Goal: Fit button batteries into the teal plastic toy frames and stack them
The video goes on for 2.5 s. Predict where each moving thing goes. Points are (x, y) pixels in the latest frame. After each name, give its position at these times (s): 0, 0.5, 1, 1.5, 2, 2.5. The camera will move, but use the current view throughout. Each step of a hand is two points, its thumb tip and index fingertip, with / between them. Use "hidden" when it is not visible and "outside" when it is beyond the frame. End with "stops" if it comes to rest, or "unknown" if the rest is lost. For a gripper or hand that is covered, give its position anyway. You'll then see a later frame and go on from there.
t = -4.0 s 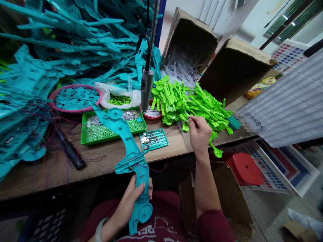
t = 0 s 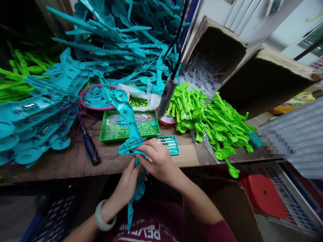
teal plastic bow-shaped toy frame with wires: (134, 143) (141, 130) (132, 140) (122, 152) (122, 154) (121, 157)
left hand: (139, 163)/(142, 157) (138, 155)/(141, 148) unknown

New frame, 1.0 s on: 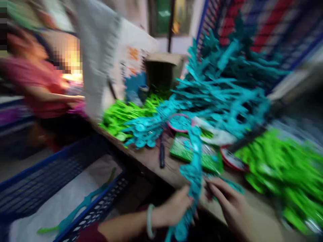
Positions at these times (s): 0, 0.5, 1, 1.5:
teal plastic bow-shaped toy frame with wires: (199, 172) (189, 178) (188, 180) (188, 182)

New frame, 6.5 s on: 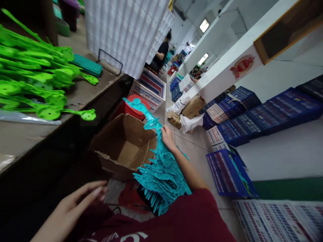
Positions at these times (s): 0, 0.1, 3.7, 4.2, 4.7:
teal plastic bow-shaped toy frame with wires: (152, 123) (135, 130) hidden hidden hidden
right hand: (162, 127)/(160, 127) (147, 132)/(144, 132) (46, 199)/(42, 203) (46, 180)/(46, 186) unknown

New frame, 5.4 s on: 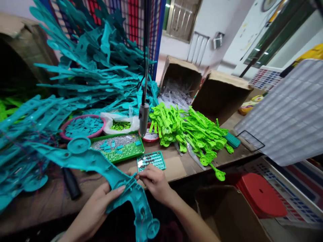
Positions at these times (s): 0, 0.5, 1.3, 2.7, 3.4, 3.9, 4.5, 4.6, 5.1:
teal plastic bow-shaped toy frame with wires: (124, 187) (122, 182) (132, 186) (143, 181) (144, 181) (147, 170) (120, 182) (118, 187) (118, 189)
left hand: (127, 180)/(131, 175) (121, 184)/(122, 182) (131, 192)/(133, 180) (143, 185)/(139, 174) (144, 186)/(140, 176) (145, 177)/(144, 164) (123, 187)/(120, 175) (119, 195)/(120, 183) (130, 223)/(134, 212)
right hand: (140, 175)/(135, 176) (147, 182)/(146, 186) (141, 197)/(137, 199) (147, 190)/(145, 192) (157, 165)/(156, 166) (159, 160)/(157, 161) (190, 153)/(190, 155) (171, 185)/(174, 187) (149, 163)/(149, 162)

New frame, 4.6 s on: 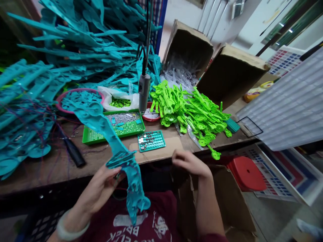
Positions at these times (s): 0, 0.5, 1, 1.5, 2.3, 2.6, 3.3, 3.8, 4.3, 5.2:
teal plastic bow-shaped toy frame with wires: (123, 159) (122, 161) (108, 161) (99, 150) (105, 147) (107, 148) (111, 145) (108, 143) (107, 138) (117, 138)
silver button battery: hidden hidden hidden hidden (124, 171) (127, 158) (124, 161) (122, 163) (121, 159) hidden
left hand: (123, 165)/(124, 156) (135, 188)/(138, 180) (135, 171)/(135, 168) (128, 164)/(126, 163) (127, 165)/(127, 162) (127, 157)/(126, 162) (124, 155)/(130, 153) (124, 150)/(128, 159) (122, 146)/(125, 149) (129, 151)/(137, 150)
right hand: (172, 161)/(175, 163) (151, 141)/(151, 141) (145, 138)/(143, 140) (143, 138)/(142, 140) (124, 172)/(129, 171) (128, 160)/(131, 161) (127, 168)/(120, 167) (143, 139)/(143, 140) (128, 154)/(125, 154) (117, 153)/(114, 153)

